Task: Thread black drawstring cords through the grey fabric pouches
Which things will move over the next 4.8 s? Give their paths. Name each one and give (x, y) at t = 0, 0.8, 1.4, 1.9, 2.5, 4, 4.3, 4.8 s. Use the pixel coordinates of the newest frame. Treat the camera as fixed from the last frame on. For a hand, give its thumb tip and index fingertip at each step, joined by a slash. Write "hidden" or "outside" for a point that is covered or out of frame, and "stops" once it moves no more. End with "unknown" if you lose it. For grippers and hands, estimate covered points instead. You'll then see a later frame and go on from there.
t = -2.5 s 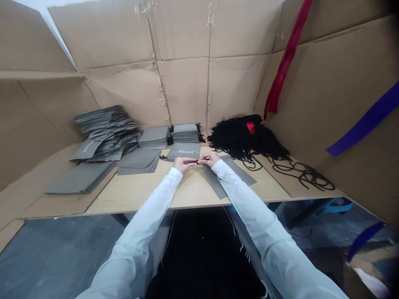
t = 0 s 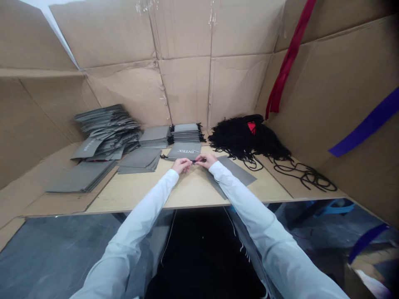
grey drawstring pouch: (230, 174) (231, 174) (213, 178) (213, 178) (213, 178) (220, 180) (218, 181) (207, 177)
left hand: (192, 161)/(191, 165) (192, 163)/(192, 164) (174, 153)/(178, 157) (180, 156)/(181, 155) (190, 160)/(189, 162) (190, 161)/(192, 158) (190, 160)/(188, 158) (179, 152)/(180, 155)
right hand: (195, 164)/(196, 161) (196, 165)/(194, 159) (204, 161)/(201, 158) (204, 161)/(201, 158) (205, 161)/(202, 159) (192, 164)/(190, 160) (193, 168)/(192, 156) (204, 161)/(203, 158)

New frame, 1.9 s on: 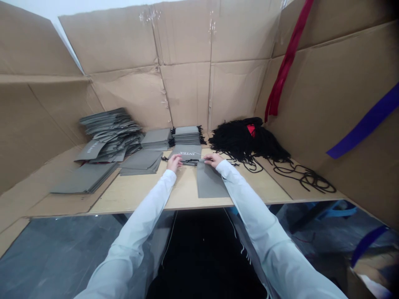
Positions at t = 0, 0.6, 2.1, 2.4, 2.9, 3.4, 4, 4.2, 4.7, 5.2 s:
grey drawstring pouch: (213, 179) (213, 179) (220, 181) (218, 183) (208, 179) (206, 176) (214, 140) (214, 147) (187, 142) (186, 156)
left hand: (181, 158)/(182, 157) (191, 162)/(190, 164) (191, 163)/(193, 160) (191, 162)/(189, 160) (180, 154)/(181, 157) (165, 157)/(166, 153) (179, 164)/(175, 159) (182, 166)/(178, 162) (183, 167)/(179, 163) (180, 165)/(171, 156)
right hand: (205, 163)/(202, 161) (205, 163)/(202, 161) (193, 166)/(191, 162) (194, 170)/(193, 158) (204, 163)/(204, 160) (208, 159)/(206, 155) (222, 151)/(223, 147) (221, 151)/(223, 147) (192, 155)/(186, 152) (182, 164)/(179, 159)

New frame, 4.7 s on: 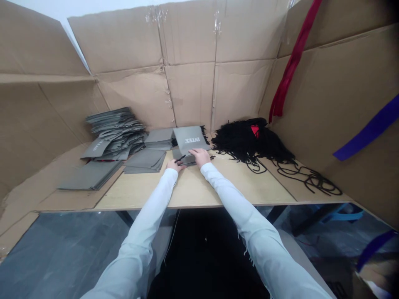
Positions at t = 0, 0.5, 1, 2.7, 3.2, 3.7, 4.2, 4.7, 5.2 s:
grey drawstring pouch: (190, 141) (189, 155) stops
black drawstring cord: (299, 174) (299, 174) (299, 174) (299, 174) (299, 174) (299, 174) (299, 174) (299, 174) (287, 169)
left hand: (186, 166)/(182, 163) (183, 164)/(175, 155) (189, 168)/(193, 163) unknown
right hand: (196, 155)/(189, 151) (185, 163)/(182, 158) (220, 158)/(219, 157) unknown

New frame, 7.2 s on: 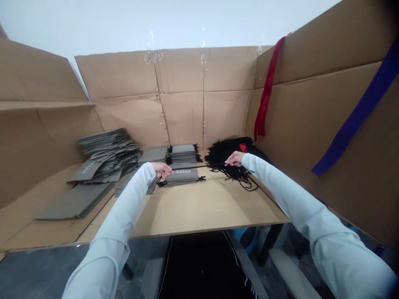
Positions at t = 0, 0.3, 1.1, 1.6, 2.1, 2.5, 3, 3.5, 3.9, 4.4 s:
black drawstring cord: (198, 167) (197, 173) (205, 177) (180, 180) (185, 180) (185, 179) (187, 180) (185, 181) stops
left hand: (174, 170)/(173, 173) (171, 179)/(172, 181) (175, 181)/(173, 179) (176, 177)/(174, 175) (176, 180)/(176, 179) (171, 181)/(170, 181) (176, 179)/(176, 179) (168, 179)/(168, 180) (168, 177)/(167, 177) (167, 183)/(169, 180)
right hand: (224, 163)/(225, 165) (224, 167)/(225, 167) (231, 164)/(230, 164) (189, 180)/(186, 171) (185, 186)/(181, 175) (203, 185)/(200, 183) (202, 181)/(202, 182) (204, 180)/(203, 180) (205, 180)/(203, 181) (195, 175)/(193, 173)

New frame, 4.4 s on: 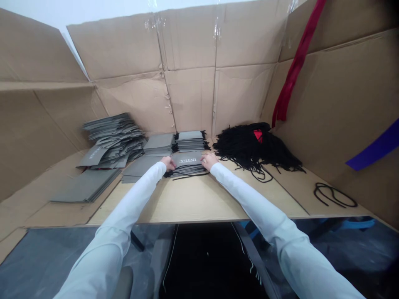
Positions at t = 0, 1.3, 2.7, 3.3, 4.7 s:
black drawstring cord: (190, 171) (195, 161) (200, 166) (201, 173) (196, 169)
left hand: (173, 171)/(175, 168) (158, 165)/(161, 164) (173, 167)/(173, 161) (192, 172)/(191, 167) (186, 176)/(182, 172)
right hand: (202, 163)/(201, 161) (233, 160)/(235, 163) (227, 158)/(231, 156) (195, 158)/(194, 166) (200, 167)/(200, 161)

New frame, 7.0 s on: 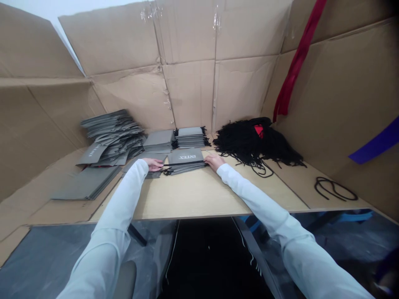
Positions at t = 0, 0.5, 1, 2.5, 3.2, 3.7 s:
black drawstring cord: (185, 164) (220, 159) (284, 175) (296, 178) stops
black drawstring cord: (334, 189) (334, 189) (334, 189) (269, 149) (305, 165) (319, 173)
left hand: (163, 167)/(164, 162) (197, 164)/(197, 154) (253, 182)/(258, 175) (236, 156)/(234, 162) (246, 169)/(243, 170) (265, 183)/(264, 179)
right hand: (205, 161)/(203, 162) (251, 152)/(247, 151) (317, 158)/(312, 157) (319, 141)/(320, 141) (365, 141)/(363, 141) (362, 147)/(369, 147)

